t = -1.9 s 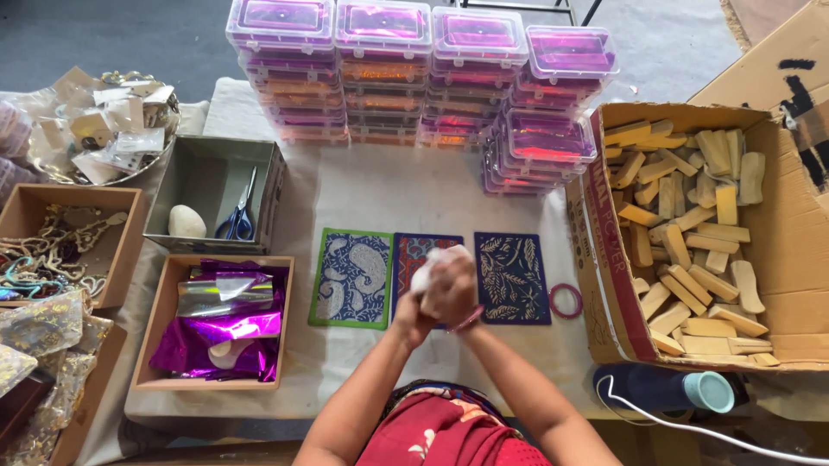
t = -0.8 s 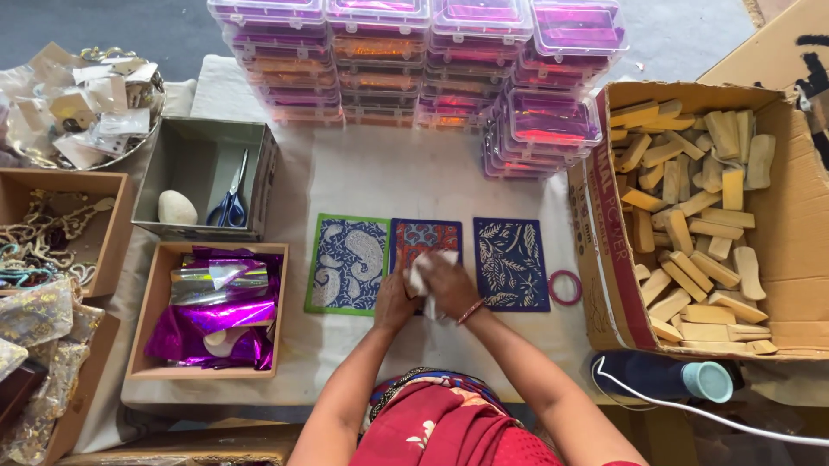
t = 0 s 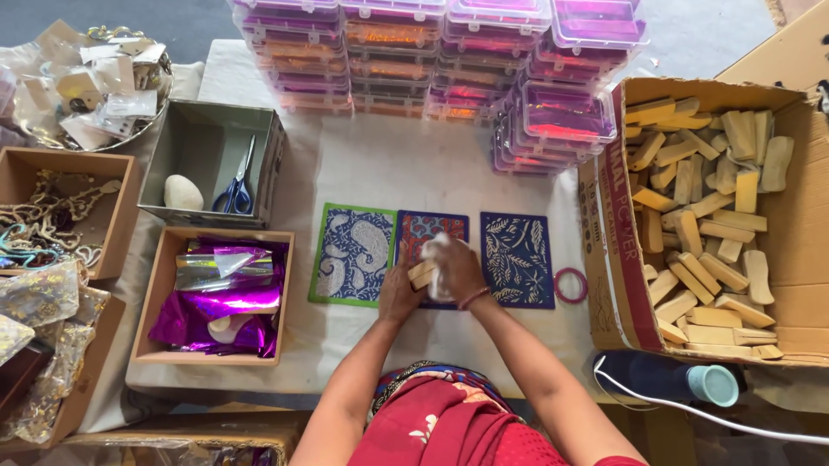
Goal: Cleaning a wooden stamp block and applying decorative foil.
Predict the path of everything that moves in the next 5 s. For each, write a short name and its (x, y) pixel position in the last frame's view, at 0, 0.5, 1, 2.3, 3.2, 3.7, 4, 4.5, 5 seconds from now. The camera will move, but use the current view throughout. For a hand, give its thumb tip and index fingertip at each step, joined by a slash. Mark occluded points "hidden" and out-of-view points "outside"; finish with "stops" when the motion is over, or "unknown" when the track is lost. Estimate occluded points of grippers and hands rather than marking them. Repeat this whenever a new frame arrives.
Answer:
white cloth: (438, 261) (437, 250) (434, 257) (436, 250) (441, 260) (435, 258) (457, 254) (446, 255) (454, 262)
left hand: (425, 286)/(397, 244) (429, 288)/(397, 244) (416, 278)/(399, 240) (429, 288)/(401, 245) (418, 287)/(413, 252) (421, 290)/(400, 250) (428, 287)/(405, 246) (433, 270)/(418, 254) (434, 270)/(445, 267)
right hand: (430, 269)/(424, 261) (446, 256)/(440, 238) (416, 274)/(414, 256) (440, 262)/(428, 244) (428, 269)/(424, 258) (436, 266)/(430, 247) (458, 256)/(451, 243) (456, 270)/(458, 247) (444, 271)/(448, 253)

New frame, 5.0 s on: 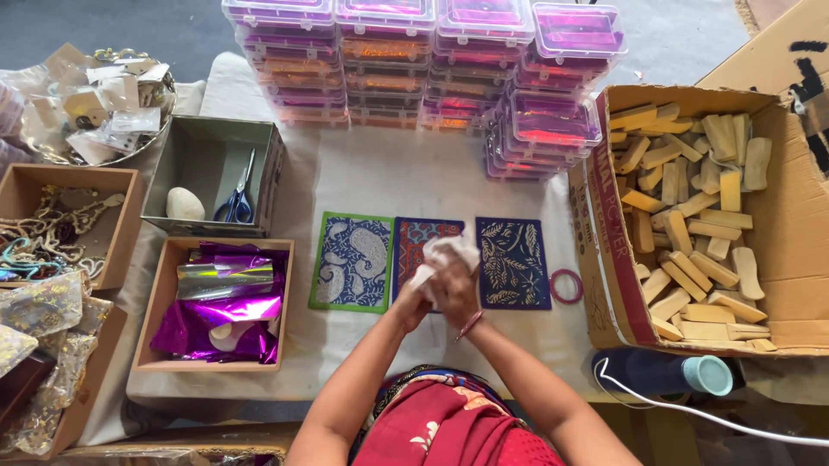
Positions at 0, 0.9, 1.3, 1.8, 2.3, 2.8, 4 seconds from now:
wooden stamp block: (419, 269) (414, 282) (418, 274) (416, 276) (413, 278) hidden (410, 284)
white cloth: (446, 259) (434, 263) (438, 260) (421, 265) (434, 258) (425, 274) (416, 271)
left hand: (428, 270)/(439, 268) (418, 300)/(394, 252) (419, 297)/(395, 252) (412, 299)/(395, 250) (418, 294)/(390, 251) (423, 299)/(390, 255) (407, 298)/(393, 254)
right hand: (436, 267)/(439, 250) (431, 262)/(426, 248) (433, 261)/(423, 249) (426, 282)/(414, 272) (424, 266)/(423, 248) (430, 256)/(426, 250) (413, 265)/(405, 247)

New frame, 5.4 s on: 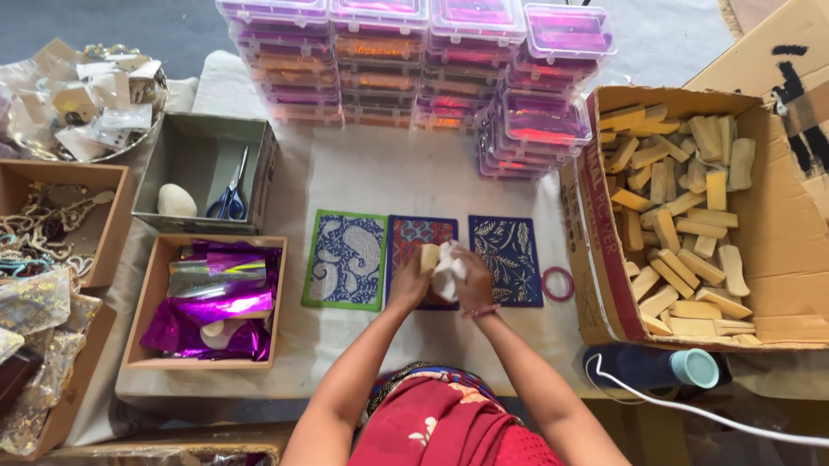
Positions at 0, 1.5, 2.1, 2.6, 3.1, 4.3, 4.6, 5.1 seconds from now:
wooden stamp block: (429, 261) (431, 263) (449, 283) hidden hidden (373, 242) (394, 253) (432, 275)
white cloth: (448, 271) (433, 233) (462, 230) (423, 259) (433, 255) (391, 296) (433, 245) (429, 231)
left hand: (433, 275)/(425, 245) (433, 259)/(429, 236) (450, 295)/(451, 269) (413, 260)/(426, 253) (426, 261)/(441, 256) (358, 243)/(347, 228) (435, 259)/(440, 248) (432, 261)/(430, 237)
right hand: (447, 272)/(451, 255) (443, 234)/(440, 225) (459, 241)/(469, 239) (424, 258)/(420, 253) (427, 249)/(428, 247) (413, 309)/(404, 288) (452, 232)/(445, 215) (441, 226)/(434, 223)

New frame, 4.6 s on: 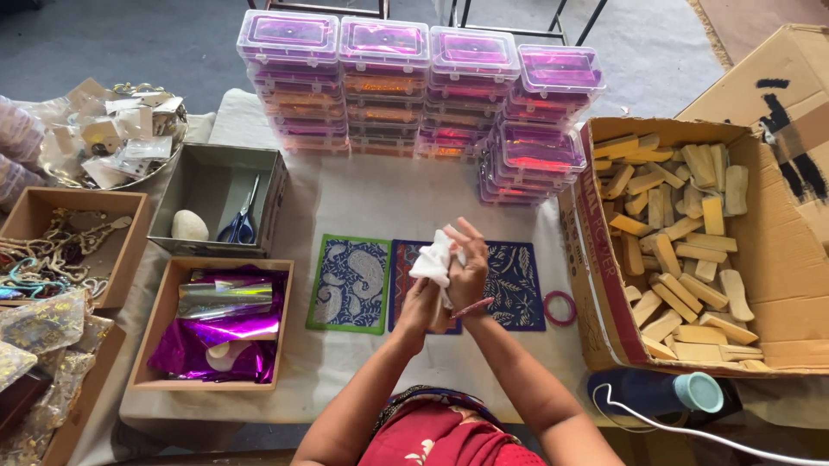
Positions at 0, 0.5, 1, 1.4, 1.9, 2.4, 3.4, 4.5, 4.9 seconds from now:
wooden stamp block: (397, 273) (435, 293) (437, 307) (437, 298) (408, 264) (441, 295) hidden (422, 276) (416, 281)
white cloth: (435, 263) (431, 250) (422, 265) (456, 304) (420, 275) (444, 251) (413, 262) (456, 274) (433, 270)
left hand: (437, 277)/(442, 267) (435, 279)/(432, 256) (429, 284)/(437, 272) (443, 302)/(409, 249) (403, 261)/(396, 243) (435, 277)/(440, 258) (405, 269)/(423, 256) (415, 278)/(397, 245) (415, 268)/(432, 257)
right hand: (453, 250)/(446, 234) (442, 245)/(436, 242) (445, 258)/(439, 246) (436, 270)/(436, 272) (420, 304)/(421, 286) (461, 248)/(461, 226) (414, 312)/(415, 286) (456, 276)/(450, 263) (433, 299)/(435, 271)

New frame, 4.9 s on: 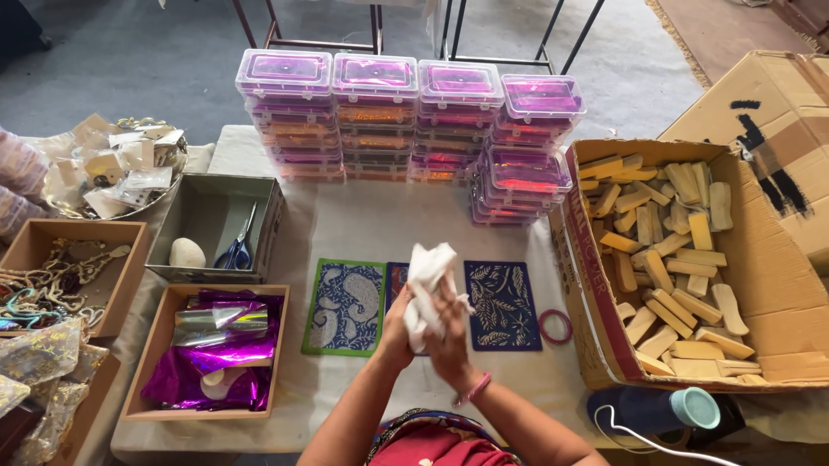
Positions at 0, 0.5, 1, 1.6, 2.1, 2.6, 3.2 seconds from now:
wooden stamp block: (412, 299) (405, 306) hidden hidden hidden (404, 288) (419, 322)
white cloth: (429, 287) (413, 293) (428, 307) (421, 293) (413, 283) (427, 300) (440, 307)
left hand: (411, 286)/(427, 275) (393, 276)/(416, 267) (418, 287)/(438, 281) (402, 292)/(430, 281) (415, 292)/(425, 279) (397, 287)/(380, 273) (416, 339)/(407, 296)
right hand: (428, 316)/(430, 288) (424, 317)/(412, 308) (433, 286)/(432, 270) (394, 318)/(393, 300) (410, 275)/(412, 266) (426, 311)/(428, 294) (424, 328)/(421, 313)

